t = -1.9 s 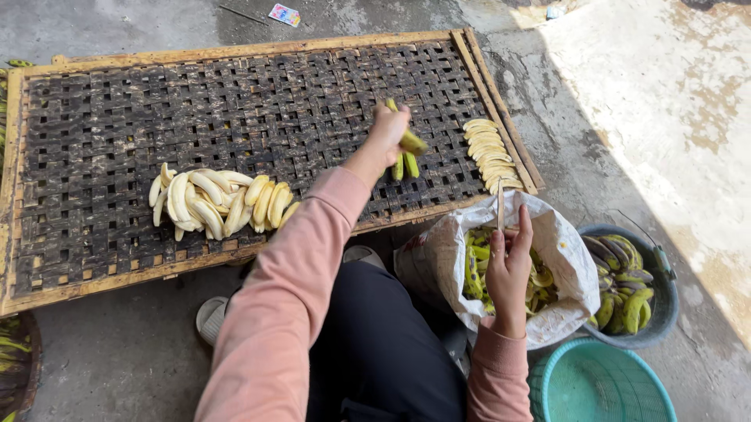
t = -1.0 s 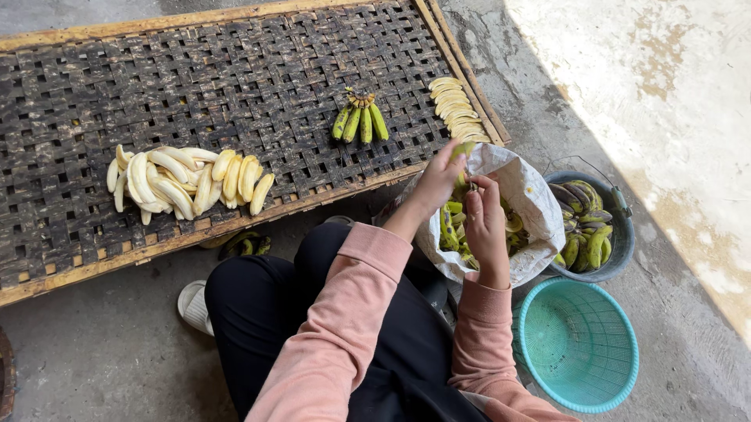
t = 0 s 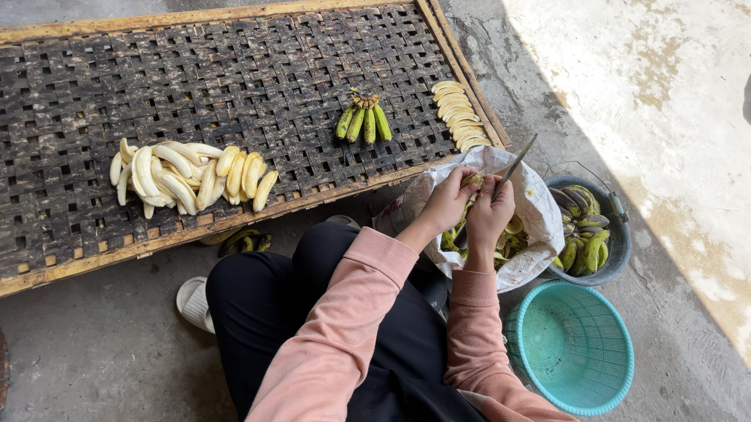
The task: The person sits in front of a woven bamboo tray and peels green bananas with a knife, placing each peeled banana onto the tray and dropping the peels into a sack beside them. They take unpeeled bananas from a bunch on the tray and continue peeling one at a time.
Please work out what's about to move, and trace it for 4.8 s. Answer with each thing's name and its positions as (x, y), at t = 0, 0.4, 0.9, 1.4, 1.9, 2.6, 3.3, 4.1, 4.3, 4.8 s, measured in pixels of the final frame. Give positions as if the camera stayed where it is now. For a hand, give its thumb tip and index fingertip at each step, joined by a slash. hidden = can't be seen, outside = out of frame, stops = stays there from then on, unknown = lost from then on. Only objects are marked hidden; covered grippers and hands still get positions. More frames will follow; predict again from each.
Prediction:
kitchen knife: (505, 178) (511, 206) (478, 189) (487, 183) (560, 195) (488, 193) (400, 189) (419, 173) (423, 170) (434, 161)
single banana: (472, 182) (405, 149) (436, 168) (448, 167) (457, 173) (394, 151) (394, 156) (406, 166) (392, 150) (295, 159)
left hand: (475, 183)/(472, 174) (389, 137)/(392, 127) (427, 147)/(439, 152) (463, 163)/(467, 172) (458, 181)/(464, 169) (379, 126)/(389, 118) (371, 131)/(389, 124) (390, 136)/(410, 132) (403, 129)/(398, 121) (230, 130)/(214, 112)
right hand: (491, 174)/(487, 177) (506, 190)/(501, 192) (460, 186)/(461, 184) (475, 187)/(474, 187) (546, 197)/(544, 199) (424, 202)/(424, 170) (409, 200)/(407, 170) (407, 176)/(411, 143) (405, 169)/(413, 128) (430, 167)/(453, 131)

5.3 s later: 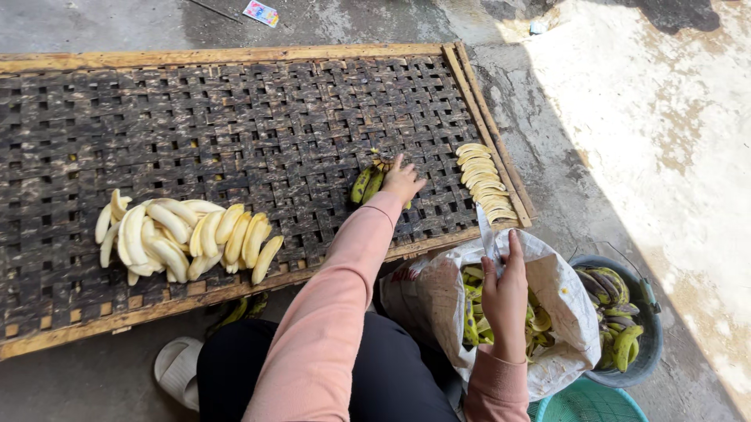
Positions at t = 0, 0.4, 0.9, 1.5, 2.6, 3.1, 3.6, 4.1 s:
kitchen knife: (489, 244) (479, 250) (494, 262) (535, 297) (527, 321) (515, 312) (558, 327) (611, 338)
single banana: (397, 187) (394, 177) (390, 164) (536, 279) (457, 254) (489, 280) (508, 309) (495, 308)
small bunch of green bananas: (372, 182) (368, 187) (378, 204) stops
left hand: (412, 189)/(431, 177) (412, 187)/(419, 185) (423, 173)/(420, 170) (513, 276)/(524, 255) (452, 226)/(455, 222) (478, 263)/(499, 258) (502, 290)/(523, 317) (504, 305)/(512, 275)
right hand: (484, 259)/(513, 233) (474, 264)/(496, 236) (486, 276)/(512, 249) (530, 312)/(566, 284) (551, 306)/(528, 305) (503, 303)/(515, 300) (546, 318)/(544, 317) (587, 330)/(582, 329)

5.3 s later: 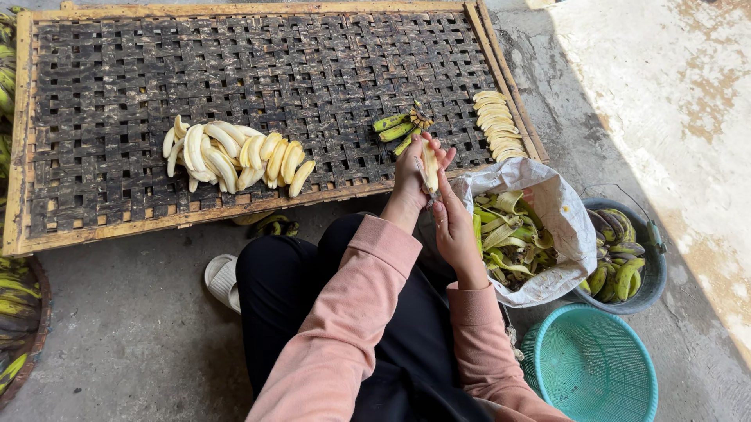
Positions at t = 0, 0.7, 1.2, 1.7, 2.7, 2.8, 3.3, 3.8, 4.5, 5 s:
kitchen knife: (431, 193) (456, 174) (471, 163) (499, 165) (548, 197) (547, 197) (543, 211) (518, 223) (536, 189) (536, 187)
single banana: (428, 165) (430, 165) (354, 169) (293, 172) stops
single banana: (405, 143) (405, 143) (405, 143) (433, 143) (517, 142) (518, 152) (507, 173) (481, 155) (490, 183) (492, 182)
left hand: (416, 135)/(427, 138) (416, 132)/(442, 134) (314, 150)/(310, 137) (423, 147)/(428, 147) (516, 151)/(524, 130) (519, 161)/(533, 148) (509, 186)/(528, 178) (471, 143)/(487, 138) (486, 172)/(500, 170) (504, 182)/(507, 176)
right hand: (436, 203)/(441, 171) (437, 174)/(441, 143) (469, 170)/(494, 143) (499, 178)/(523, 154) (555, 193)/(569, 165) (553, 195)/(568, 166) (562, 199)/(538, 196) (528, 209)/(515, 218) (532, 182)/(529, 186) (514, 181)/(517, 174)

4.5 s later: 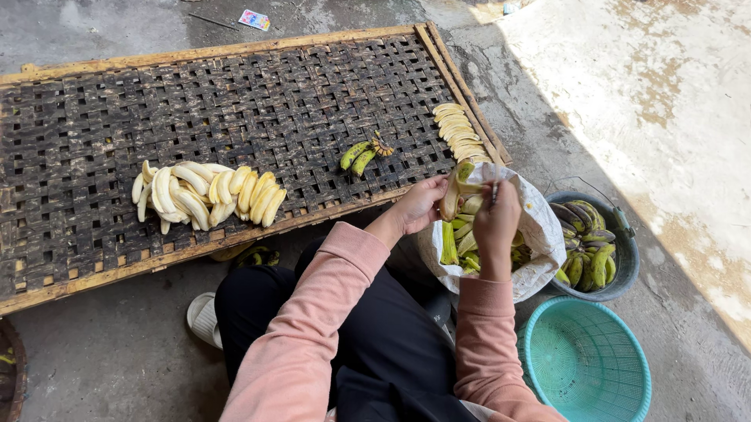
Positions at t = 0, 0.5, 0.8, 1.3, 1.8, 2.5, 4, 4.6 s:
kitchen knife: (494, 191) (493, 190) (487, 190) (489, 190) (491, 191) (535, 211) (393, 198) (407, 180)
single banana: (453, 191) (454, 190) (449, 186) (406, 161) (459, 193) (415, 163) (386, 171) (393, 173)
left hand: (447, 181)/(460, 177) (464, 188)/(468, 182) (461, 186)/(456, 182) (414, 152)/(411, 149) (471, 206)/(468, 187) (428, 161)/(424, 159) (364, 131)/(379, 133) (381, 143)/(391, 147)
right hand: (489, 185)/(488, 189) (472, 186)/(474, 179) (472, 180)/(467, 183) (474, 212)/(484, 192) (479, 185)/(478, 186) (522, 195)/(515, 194) (397, 209)/(397, 179) (397, 196)/(401, 168)

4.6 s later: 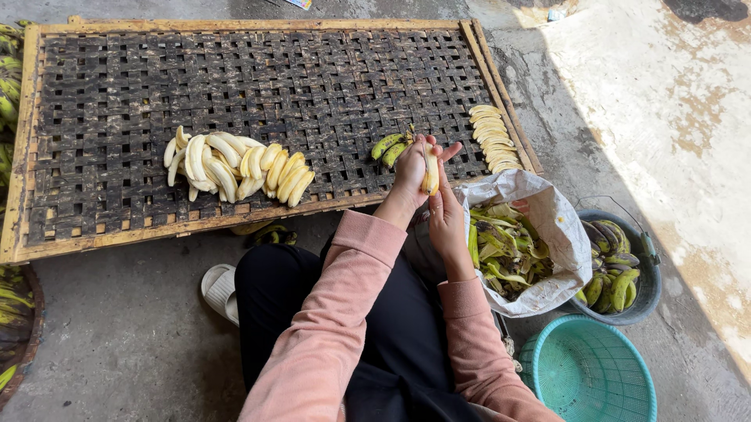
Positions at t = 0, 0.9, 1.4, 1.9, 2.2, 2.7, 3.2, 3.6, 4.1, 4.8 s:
kitchen knife: (444, 177) (463, 158) (472, 166) (465, 170) (507, 186) (555, 244) (517, 204) (481, 192) (518, 253) (536, 227)
single banana: (429, 168) (313, 157) (271, 185) stops
single banana: hidden hidden hidden hidden hidden (398, 155) (459, 159) (461, 169) (479, 200) (489, 213)
small bunch of green bananas: (391, 148) (391, 148) (391, 148) (420, 158) (475, 165) hidden hidden hidden hidden hidden
left hand: (420, 136)/(430, 141) (319, 145)/(313, 127) (412, 162)/(396, 116) (401, 171)/(408, 139) (446, 169)/(473, 139) (413, 179)/(380, 157) (474, 148)/(474, 154) (475, 171)/(473, 169) (477, 191)/(482, 203) (502, 212)/(500, 216)
right hand: (433, 192)/(441, 164) (462, 168)/(488, 139) (460, 178)/(485, 162) (447, 177)/(468, 161) (488, 183)/(490, 183) (534, 237)/(539, 238) (514, 210)/(537, 187) (480, 207)/(496, 184) (547, 207)/(539, 201) (526, 211)/(527, 210)

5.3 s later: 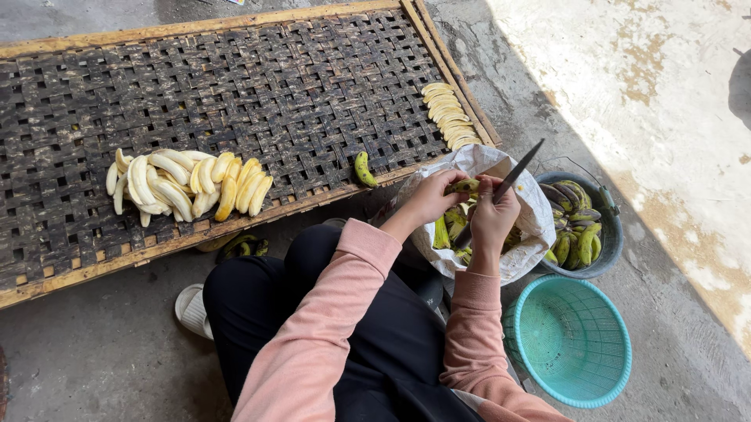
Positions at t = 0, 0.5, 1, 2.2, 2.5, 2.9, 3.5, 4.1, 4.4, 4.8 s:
kitchen knife: (501, 191) (500, 220) (480, 190) (500, 197) (432, 193) (429, 192) (475, 200) (422, 198) (401, 189) (400, 186)
single banana: (461, 188) (401, 146) (446, 183) (414, 153) (394, 153) (404, 155) (375, 146) (394, 154) (390, 160) (388, 153)
left hand: (467, 198)/(468, 182) (386, 131)/(396, 125) (448, 154)/(455, 163) (405, 132)/(402, 119) (382, 124)/(391, 122) (397, 123)/(410, 119) (356, 124)/(365, 115) (372, 129)/(388, 122) (368, 132)/(381, 128) (369, 130)/(383, 128)
right hand: (485, 176)/(480, 178) (497, 195)/(502, 187) (469, 185)/(469, 184) (484, 189)/(510, 174) (428, 194)/(437, 160) (413, 191)/(415, 182) (460, 212)/(463, 202) (426, 195)/(429, 164) (406, 200)/(405, 170) (407, 200)/(406, 170)

